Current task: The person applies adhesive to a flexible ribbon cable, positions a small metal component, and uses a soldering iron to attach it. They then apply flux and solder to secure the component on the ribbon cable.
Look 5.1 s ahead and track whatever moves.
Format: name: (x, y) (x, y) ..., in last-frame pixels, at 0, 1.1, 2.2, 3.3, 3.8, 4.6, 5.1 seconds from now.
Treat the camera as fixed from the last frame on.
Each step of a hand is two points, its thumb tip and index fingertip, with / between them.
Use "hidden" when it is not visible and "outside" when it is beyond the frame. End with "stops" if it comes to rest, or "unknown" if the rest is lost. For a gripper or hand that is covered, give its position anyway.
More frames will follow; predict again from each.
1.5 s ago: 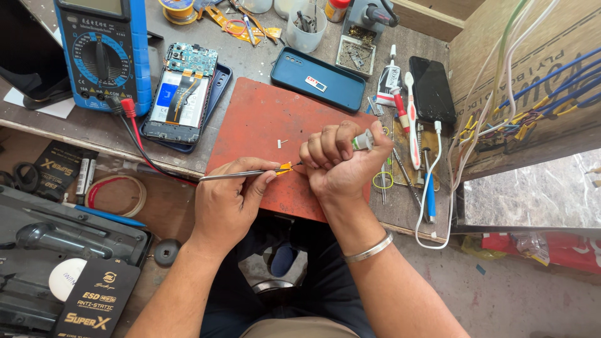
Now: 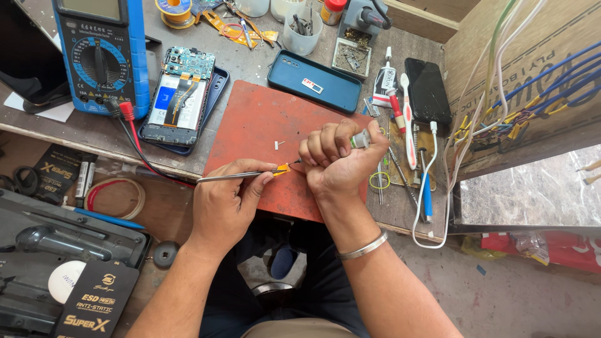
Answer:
flux syringe with green label: (355, 142) (355, 145) (254, 91) (229, 80) stops
metal tweezers: (237, 176) (237, 174) (235, 177) (233, 177) (236, 176) (238, 179) (239, 115)
orange ribbon cable: (280, 170) (279, 170) (277, 173) (278, 171) (277, 171) (278, 173) (261, 171)
soldering iron: (372, 17) (372, 17) (372, 17) (425, 36) (382, 50) (385, 59) (399, 178)
left hand: (272, 172)/(269, 167) (271, 172)/(269, 168) (265, 177)/(263, 171) (264, 177)/(267, 170) (265, 175)/(267, 169) (273, 176)/(273, 169) (252, 105)/(255, 112)
right hand: (378, 119)/(348, 154) (378, 123)/(348, 157) (271, 94)/(245, 86) (394, 29)/(392, 19) (365, 45)/(369, 33) (363, 55)/(365, 39) (380, 160)/(367, 135)

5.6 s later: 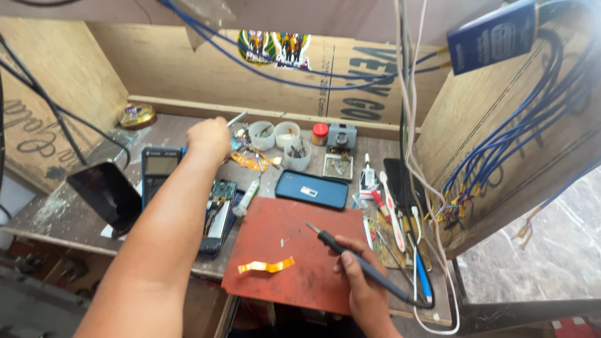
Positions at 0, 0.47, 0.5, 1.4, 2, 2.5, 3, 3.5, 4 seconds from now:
metal tweezers: (233, 121) (241, 110) (242, 110) (289, 186) (241, 272) (254, 264) (245, 254) stops
orange ribbon cable: (267, 267) (267, 267) (267, 267) (267, 267) (280, 266) stops
soldering iron: (362, 264) (359, 261) (360, 263) (363, 261) (354, 229) (357, 235) (356, 231) (342, 216) (339, 212)
left hand: (222, 147)/(219, 133) (227, 145)/(221, 126) (227, 148)/(221, 127) (283, 227)/(275, 199) (254, 274)/(259, 262) (264, 265)/(266, 256) (258, 259)/(261, 250) stops
right hand: (345, 255)/(338, 240) (344, 255)/(337, 241) (344, 255)/(337, 241) (338, 255)/(340, 237) (328, 223)/(331, 216) (353, 227)/(344, 224) (334, 229)/(335, 215) (310, 213)/(318, 214) (312, 208)/(315, 214)

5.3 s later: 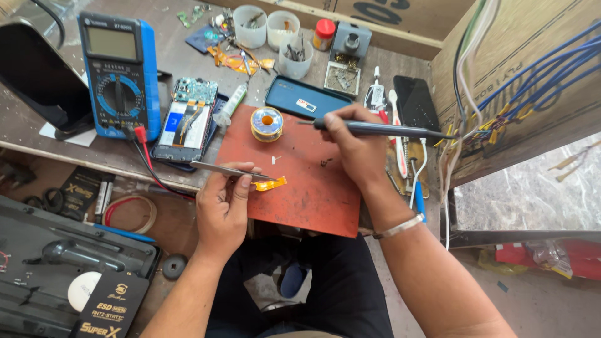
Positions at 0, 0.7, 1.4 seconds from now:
metal tweezers: (233, 171) (243, 185) (239, 181)
soldering iron: (364, 128) (365, 201) (362, 201)
left hand: (247, 176)/(251, 167) (260, 183)/(260, 177) (258, 181)/(258, 175)
right hand: (330, 116)/(328, 120) (320, 196)/(325, 185) (316, 195)/(319, 184)

